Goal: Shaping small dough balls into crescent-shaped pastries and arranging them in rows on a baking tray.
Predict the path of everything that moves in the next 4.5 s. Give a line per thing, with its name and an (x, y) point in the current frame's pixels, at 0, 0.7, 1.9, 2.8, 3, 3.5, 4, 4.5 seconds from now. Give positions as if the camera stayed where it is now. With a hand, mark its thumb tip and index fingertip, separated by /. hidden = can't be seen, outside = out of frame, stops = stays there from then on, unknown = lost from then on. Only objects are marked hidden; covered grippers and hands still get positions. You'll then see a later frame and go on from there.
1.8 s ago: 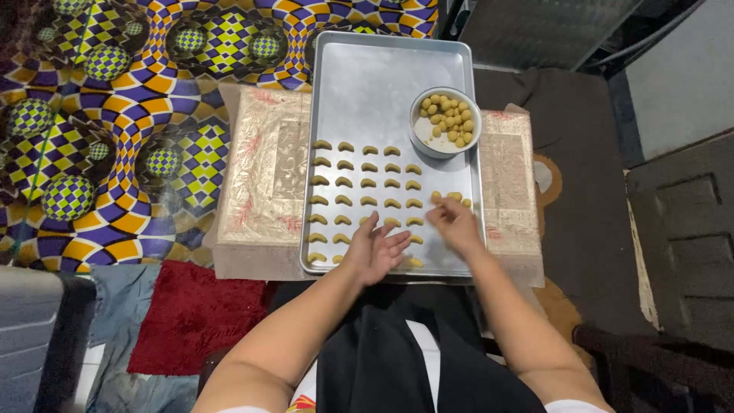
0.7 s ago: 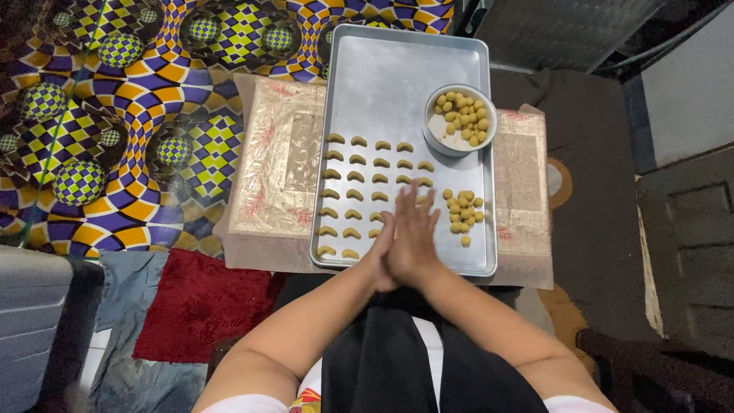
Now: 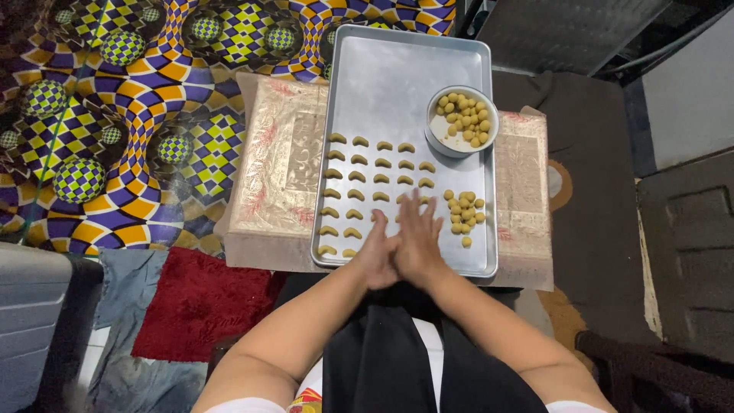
left hand: (370, 206)/(427, 226) (367, 203)/(405, 210) (363, 202)/(418, 216) (361, 200)/(410, 205) (376, 209)/(428, 230) (369, 207)/(420, 224) (359, 191)/(426, 214) (363, 204)/(412, 209)
right hand: (394, 232)/(404, 197) (366, 295)/(373, 229) (356, 301)/(361, 232) (369, 290)/(382, 224) (380, 245)/(406, 191) (367, 259)/(377, 208) (369, 259)/(389, 201) (387, 229)/(409, 189)

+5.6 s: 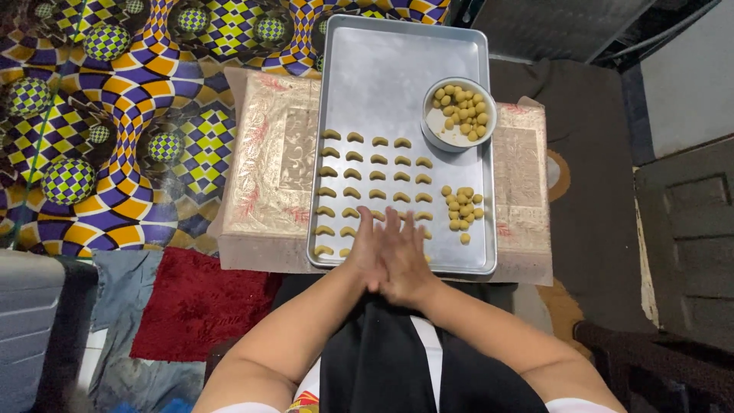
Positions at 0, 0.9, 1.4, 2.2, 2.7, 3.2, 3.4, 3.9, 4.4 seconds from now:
left hand: (356, 199)/(400, 210) (358, 202)/(394, 199) (360, 198)/(405, 199) (361, 197)/(410, 196) (359, 201)/(417, 204) (349, 210)/(394, 210) (365, 203)/(379, 204) (379, 207)/(378, 205) (380, 209)/(373, 205)
right hand: (367, 292)/(379, 223) (390, 220)/(419, 178) (376, 269)/(403, 202) (367, 258)/(396, 202) (369, 276)/(388, 207) (388, 251)/(392, 233) (393, 250)/(388, 236) (392, 257)/(389, 247) (391, 252)/(386, 246)

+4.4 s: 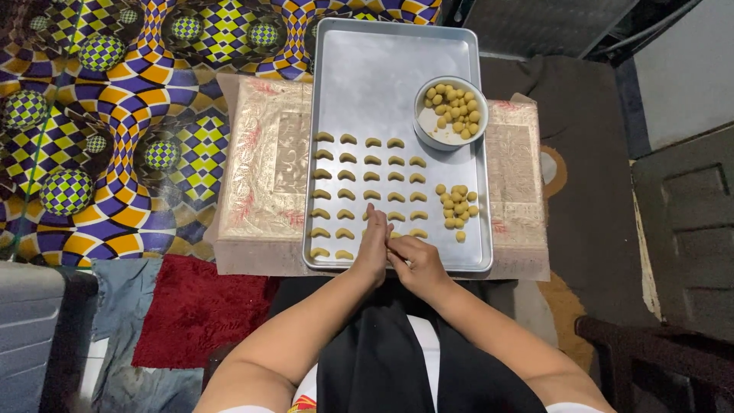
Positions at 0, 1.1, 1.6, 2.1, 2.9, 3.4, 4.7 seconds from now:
yellow dough piece: hidden (427, 154) (420, 140) (413, 144) (418, 146) stops
left hand: (374, 208)/(368, 205) (385, 214)/(392, 219) (384, 213)/(381, 207) (379, 211)/(375, 204) (383, 212)/(380, 206) (387, 222)/(383, 216) (396, 225)/(390, 221)
right hand: (387, 251)/(382, 245) (430, 162)/(431, 153) (424, 150)/(425, 141) (418, 155)/(418, 146) (436, 203)/(442, 188) (444, 214)/(448, 205) (449, 240)/(452, 230)

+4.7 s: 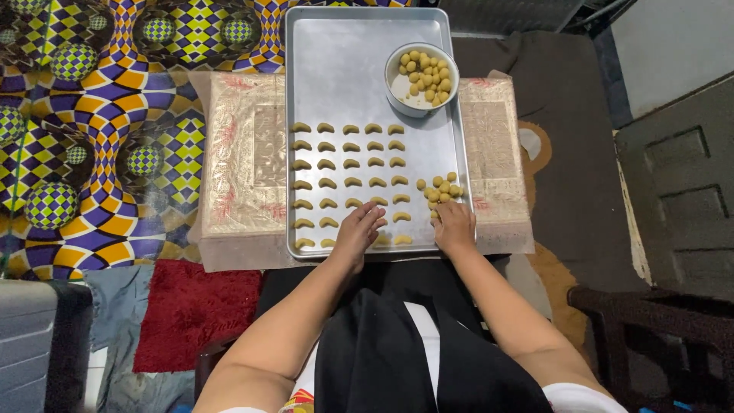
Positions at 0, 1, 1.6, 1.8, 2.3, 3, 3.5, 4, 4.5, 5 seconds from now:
left hand: (377, 207)/(372, 204) (373, 179)/(401, 180) (369, 196)/(421, 204) (353, 195)/(397, 197) (363, 197)/(416, 206) (353, 196)/(398, 197) (361, 189)/(408, 188) (341, 200)/(403, 191) (345, 201)/(389, 192) (351, 196)/(402, 197)
right hand: (435, 220)/(436, 210) (378, 245)/(386, 195) (386, 219)/(415, 171) (356, 298)/(364, 224) (374, 224)/(406, 177) (385, 228)/(410, 176) (373, 242)/(396, 190) (373, 254)/(395, 191) (378, 212)/(419, 169) (368, 265)/(386, 191)

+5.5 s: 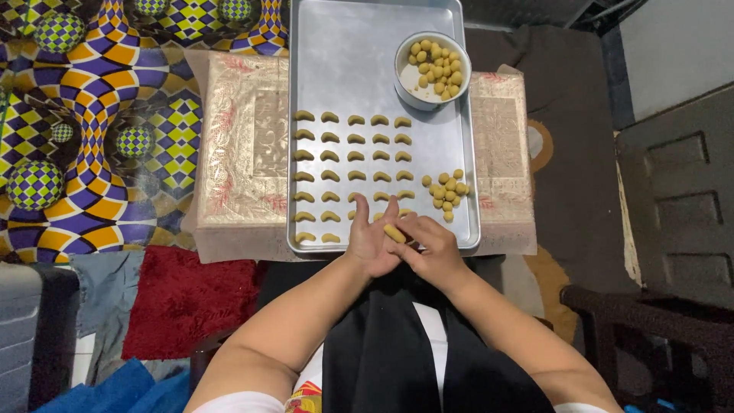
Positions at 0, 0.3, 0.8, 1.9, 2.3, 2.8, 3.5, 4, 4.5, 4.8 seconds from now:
yellow dough piece: (395, 234) (395, 242) (396, 237) (433, 229) (431, 232) stops
yellow dough piece: (438, 203) (438, 203) (438, 203) (438, 203) (438, 203) (438, 203) (438, 203) (438, 203) (434, 202) (386, 231)
left hand: (350, 197)/(397, 195) (386, 186)/(388, 183) (386, 193)/(389, 191) (368, 191)/(371, 194) (360, 186)/(359, 189) (321, 174)/(326, 176) (306, 171)/(313, 172) (319, 174)/(325, 176) (343, 183)/(353, 187) (384, 197)/(412, 211)
right hand: (392, 243)/(394, 222) (390, 249)/(387, 236) (393, 241)/(390, 236) (432, 236)/(431, 226) (426, 244)/(428, 230) (428, 238)/(424, 229) (429, 238)/(425, 229) (434, 219)/(445, 209) (432, 210)/(438, 205) (393, 224)/(395, 202)

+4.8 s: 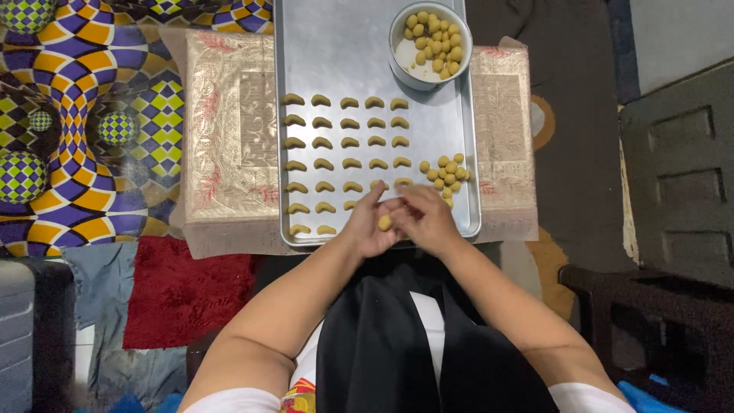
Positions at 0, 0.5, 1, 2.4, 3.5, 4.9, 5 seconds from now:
left hand: (383, 185)/(412, 199) (366, 183)/(425, 198) (349, 180)/(401, 184) (357, 180)/(411, 185) (353, 183)/(406, 173) (346, 188)/(389, 178) (349, 176)/(404, 167)
right hand: (393, 214)/(394, 191) (381, 216)/(399, 161) (348, 284)/(360, 205) (351, 257)/(374, 187) (361, 277)/(385, 183) (381, 199)/(423, 156) (366, 248)/(395, 180)

